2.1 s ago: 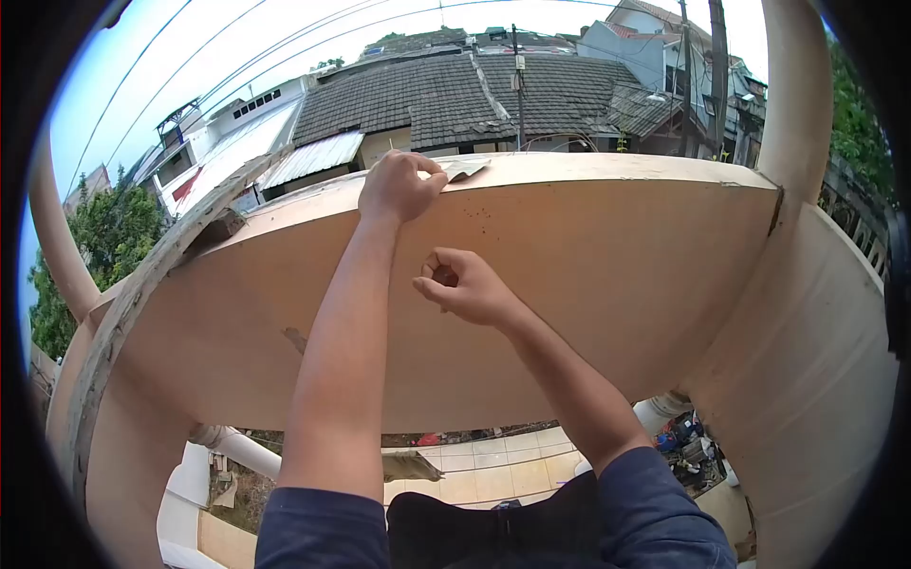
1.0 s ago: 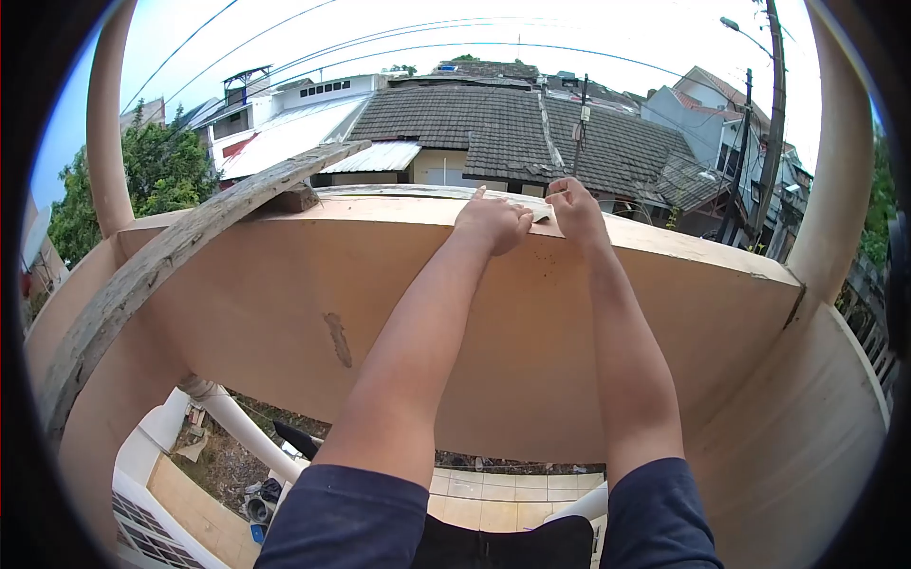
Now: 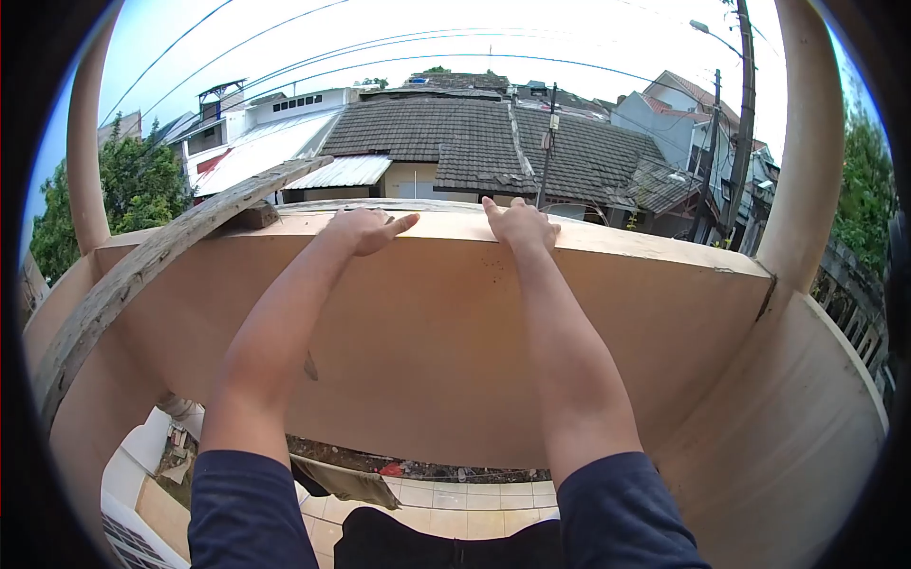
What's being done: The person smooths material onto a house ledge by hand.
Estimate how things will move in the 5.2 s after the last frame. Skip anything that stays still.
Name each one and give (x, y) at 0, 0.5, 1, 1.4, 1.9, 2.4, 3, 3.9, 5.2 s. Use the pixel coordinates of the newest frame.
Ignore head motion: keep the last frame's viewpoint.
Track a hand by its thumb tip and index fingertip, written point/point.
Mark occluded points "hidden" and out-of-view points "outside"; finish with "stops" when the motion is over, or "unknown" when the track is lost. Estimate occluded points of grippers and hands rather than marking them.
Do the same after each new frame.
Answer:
left hand: (417, 220)/(382, 219) (453, 223)/(410, 226) (460, 235)/(404, 228) (474, 234)/(410, 242) (476, 254)/(420, 234) (458, 254)/(419, 221) (462, 229)/(431, 224) (464, 221)/(435, 219) (459, 216)/(437, 210)
right hand: (490, 199)/(520, 206) (481, 206)/(518, 203) (484, 210)/(518, 204) (485, 215)/(513, 203) (470, 214)/(496, 208) (461, 209)/(508, 178) unknown

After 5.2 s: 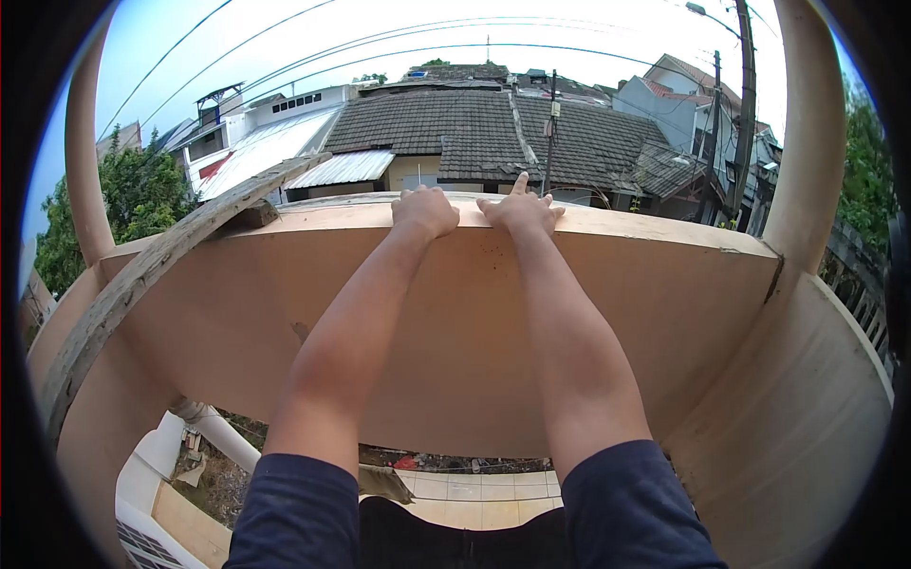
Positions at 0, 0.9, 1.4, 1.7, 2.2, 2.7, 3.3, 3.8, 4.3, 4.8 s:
left hand: (456, 204)/(434, 199) (458, 210)/(446, 205) (460, 211)/(455, 205) (472, 225)/(456, 217) (472, 209)/(439, 210) (459, 218)/(421, 208) (486, 243)/(445, 217) (470, 214)/(435, 218) (476, 202)/(441, 204) (472, 200)/(434, 209)

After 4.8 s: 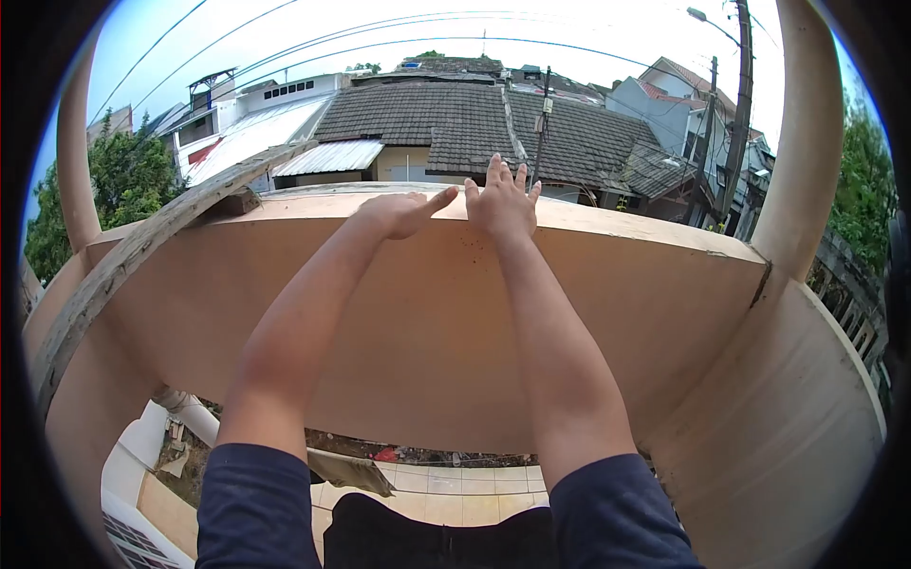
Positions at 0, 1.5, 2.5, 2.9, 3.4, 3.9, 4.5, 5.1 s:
left hand: (453, 192)/(416, 200) (443, 191)/(418, 193) (444, 198)/(441, 195) (452, 207)/(435, 197) (455, 195)/(441, 193) (448, 198)/(438, 200) (435, 186)/(420, 193) (436, 197)/(422, 199)

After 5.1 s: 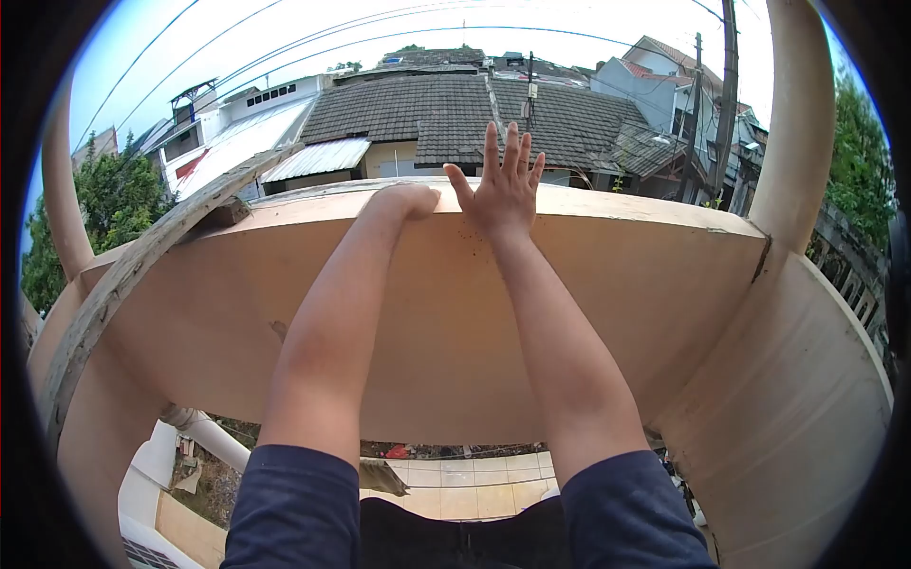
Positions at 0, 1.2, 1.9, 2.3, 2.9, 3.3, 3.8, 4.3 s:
left hand: (430, 191)/(415, 194) (452, 182)/(423, 193) (443, 194)/(413, 193) (413, 185)/(402, 193) (415, 195)/(402, 190) (426, 196)/(396, 197) (410, 195)/(397, 204) (437, 182)/(400, 185)

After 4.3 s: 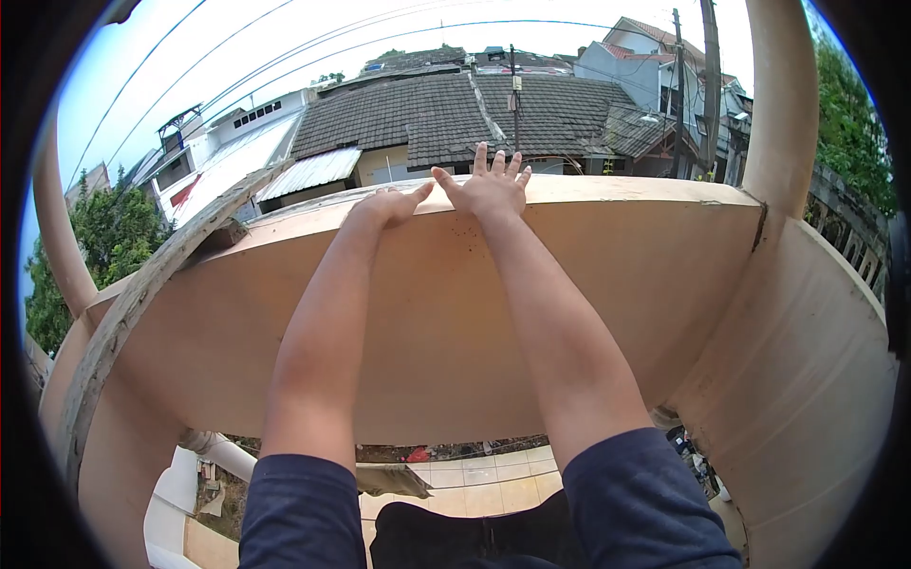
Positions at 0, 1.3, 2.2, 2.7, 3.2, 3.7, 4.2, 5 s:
small piece of sandpaper: hidden hidden hidden hidden hidden (397, 236) (398, 242) (386, 214)
left hand: (426, 183)/(392, 190) (429, 202)/(403, 193) (441, 193)/(410, 195) (433, 213)/(396, 205) (425, 197)/(400, 212) (428, 242)/(386, 199) (427, 258)/(385, 218) (414, 214)/(367, 181)
right hand: (433, 174)/(485, 143) (455, 176)/(484, 146) (453, 175)/(484, 144) (449, 175)/(483, 142) (444, 175)/(482, 141) (445, 168)/(483, 122) (446, 170)/(491, 120) (444, 169)/(490, 122)

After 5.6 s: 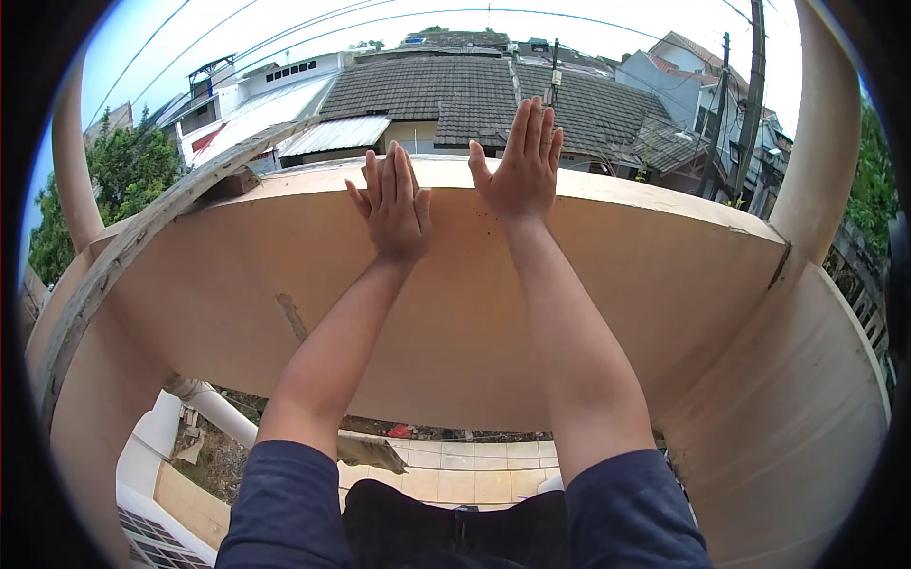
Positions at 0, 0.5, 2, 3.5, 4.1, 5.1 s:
left hand: (430, 192)/(397, 154) (419, 180)/(418, 164) (467, 156)/(427, 152) (463, 171)/(457, 166) (474, 148)/(459, 135) (437, 135)/(434, 137)

